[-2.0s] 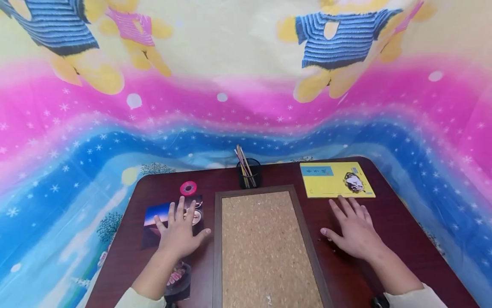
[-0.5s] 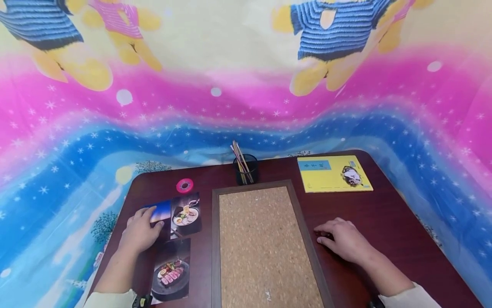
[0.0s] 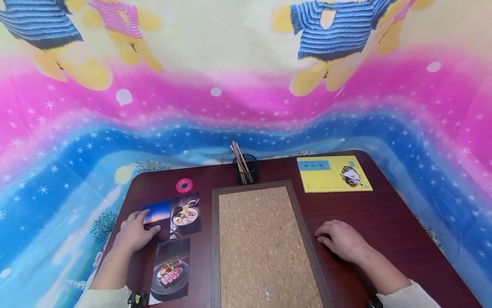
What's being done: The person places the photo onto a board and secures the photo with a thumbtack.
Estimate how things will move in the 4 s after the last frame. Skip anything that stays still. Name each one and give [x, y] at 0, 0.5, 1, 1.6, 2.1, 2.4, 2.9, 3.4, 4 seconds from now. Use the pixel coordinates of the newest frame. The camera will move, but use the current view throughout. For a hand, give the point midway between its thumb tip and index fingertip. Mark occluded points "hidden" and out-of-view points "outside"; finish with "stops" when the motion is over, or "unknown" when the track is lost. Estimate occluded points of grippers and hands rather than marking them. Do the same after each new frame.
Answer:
sunset landscape photo: [156, 221] [156, 221] [156, 221] [157, 220] [157, 215] [158, 212] [172, 205] [194, 204] [213, 209]
left hand: [154, 219] [156, 224] [156, 224] [154, 223] [153, 216] [155, 214] [170, 207] [191, 207] [212, 212]
right hand: [320, 240] [321, 239] [323, 238] [326, 234] [325, 231] [321, 229] [318, 226] [310, 223] [302, 221]

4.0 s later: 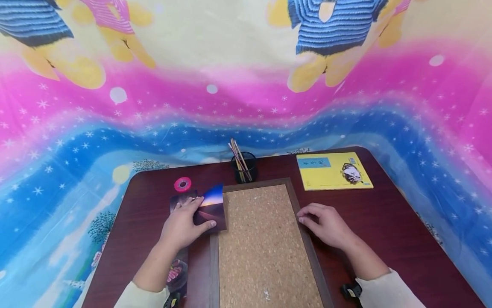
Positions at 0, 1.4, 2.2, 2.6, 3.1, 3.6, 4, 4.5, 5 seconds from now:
sunset landscape photo: [211, 209] [234, 216] [237, 218] stops
clear thumbtack: hidden [273, 209] [257, 203] [244, 200] [238, 197] [234, 196] stops
left hand: [210, 211] [233, 218] [240, 221] stops
right hand: [302, 220] [276, 209] [259, 202] [248, 200] [242, 198] [237, 197] stops

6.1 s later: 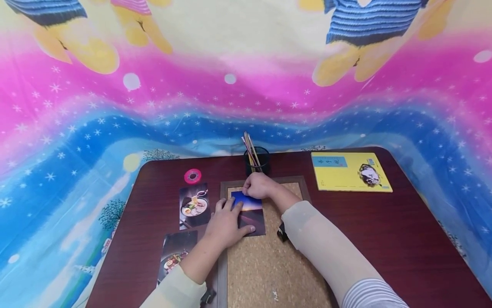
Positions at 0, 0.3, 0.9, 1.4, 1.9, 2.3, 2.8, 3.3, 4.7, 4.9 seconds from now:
right hand: [245, 194] [246, 193] [246, 193] [246, 193] [246, 193] [246, 193] [246, 191] [253, 191] [304, 209] [312, 211]

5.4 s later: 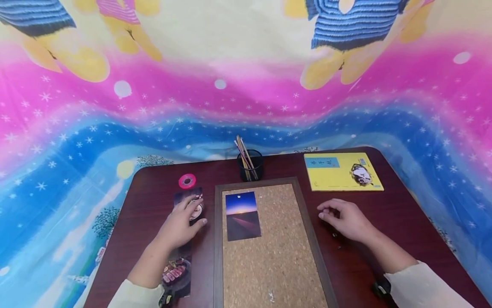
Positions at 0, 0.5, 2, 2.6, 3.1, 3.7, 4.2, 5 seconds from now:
ramen bowl photo: [189, 210] [189, 210] [189, 210] [189, 210] [190, 210] [191, 210] [190, 210] [208, 205]
left hand: [205, 210] [193, 213] [190, 215] [189, 214] [191, 210] [193, 214] [192, 213] [212, 208]
right hand: [322, 214] [332, 221] [338, 237] [341, 234] [339, 232] [337, 231] [335, 231] [340, 228]

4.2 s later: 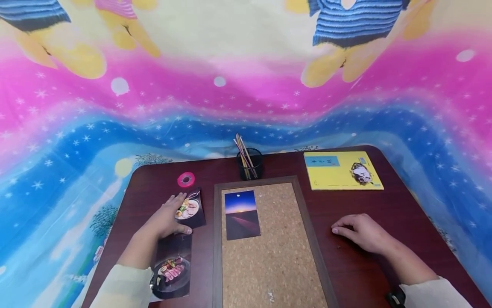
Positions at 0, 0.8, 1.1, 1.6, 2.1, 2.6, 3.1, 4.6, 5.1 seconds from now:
ramen bowl photo: [189, 210] [207, 204] [217, 205] [235, 208] [251, 211] [269, 214] [278, 213] hidden [282, 212]
clear thumbtack: hidden [336, 228] [334, 226] [323, 222] [316, 216] [308, 211] [303, 206] [283, 190] [279, 188]
left hand: [191, 212] [211, 207] [221, 208] [239, 212] [255, 214] [272, 218] [282, 216] unknown
right hand: [335, 230] [340, 228] [337, 225] [327, 220] [319, 214] [311, 210] [306, 206] [286, 191] [281, 188]

